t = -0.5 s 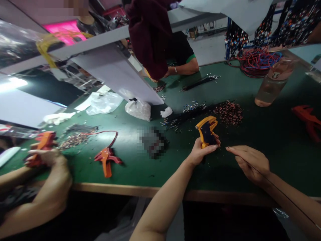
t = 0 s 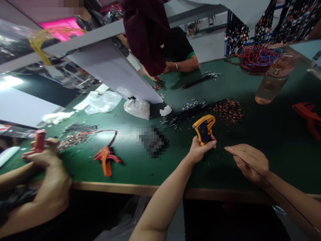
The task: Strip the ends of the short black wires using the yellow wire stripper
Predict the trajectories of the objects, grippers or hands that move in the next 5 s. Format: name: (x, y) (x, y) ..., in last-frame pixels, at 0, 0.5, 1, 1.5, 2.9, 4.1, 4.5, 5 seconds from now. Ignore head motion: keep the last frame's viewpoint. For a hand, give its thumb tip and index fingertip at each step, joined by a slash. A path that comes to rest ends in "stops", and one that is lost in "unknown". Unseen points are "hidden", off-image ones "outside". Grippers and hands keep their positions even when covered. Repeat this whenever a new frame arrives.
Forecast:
yellow and blue wire stripper: (204, 131) (205, 131) (209, 135) (215, 141) (215, 140) (212, 138) (216, 142) (216, 142)
short black wire: (266, 181) (270, 177) (254, 134) (251, 134) (256, 132) (257, 135) (255, 135) (252, 135)
left hand: (218, 142)/(214, 142) (218, 140)/(210, 147) (215, 155)/(220, 145) (219, 163)/(224, 153) (221, 162)/(225, 152) (221, 158)/(224, 150) (222, 164)/(226, 155) (227, 159)/(221, 156)
right hand: (234, 158)/(224, 152) (239, 156)/(229, 151) (266, 130)/(255, 135) (261, 128)/(251, 134) (266, 125)/(257, 131) (269, 134)/(255, 137) (267, 129)/(255, 135) (263, 128)/(253, 136)

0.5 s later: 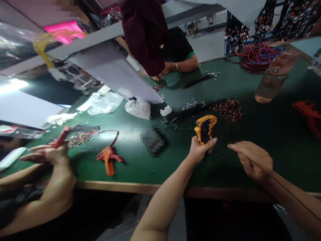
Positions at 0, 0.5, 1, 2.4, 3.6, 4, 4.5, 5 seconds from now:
yellow and blue wire stripper: (205, 131) (208, 134) (214, 140) (215, 139) (212, 137) (216, 141) (216, 141) (210, 136)
short black wire: (269, 175) (254, 133) (250, 132) (256, 131) (256, 134) (255, 133) (252, 134) (256, 131)
left hand: (218, 139)/(210, 146) (215, 154)/(220, 143) (219, 162)/(224, 152) (221, 160)/(224, 151) (220, 156)/(224, 149) (222, 163)/(226, 153) (227, 158)/(221, 155) (219, 153)/(221, 147)
right hand: (238, 155)/(228, 150) (266, 128)/(255, 133) (260, 126)/(251, 132) (265, 124)/(257, 130) (268, 132)/(254, 136) (266, 128)/(254, 134) (263, 127)/(253, 134) (263, 124)/(254, 131)

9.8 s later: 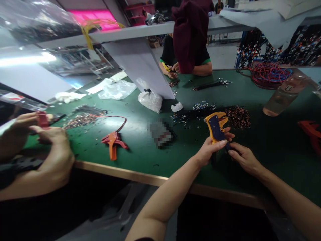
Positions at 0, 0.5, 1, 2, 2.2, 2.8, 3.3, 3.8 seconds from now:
yellow and blue wire stripper: (216, 128) (214, 125) (217, 126) (224, 132) (224, 132) (223, 132) (225, 134) (231, 141)
short black wire: (230, 147) (233, 143) (258, 135) (256, 162) (256, 162) (260, 160) (269, 139) (261, 134)
left hand: (227, 143)/(230, 130) (228, 140)/(229, 134) (228, 145)/(228, 133) (233, 150)/(232, 146) (234, 148)/(230, 148) (234, 144)/(224, 151) (233, 155)/(233, 146) (236, 161)/(236, 153)
right hand: (227, 150)/(223, 152) (230, 145)/(227, 146) (258, 131)/(255, 132) (243, 149)/(238, 146) (243, 148)/(238, 147) (245, 146)/(240, 146) (260, 134)/(255, 134) (259, 131)/(252, 135)

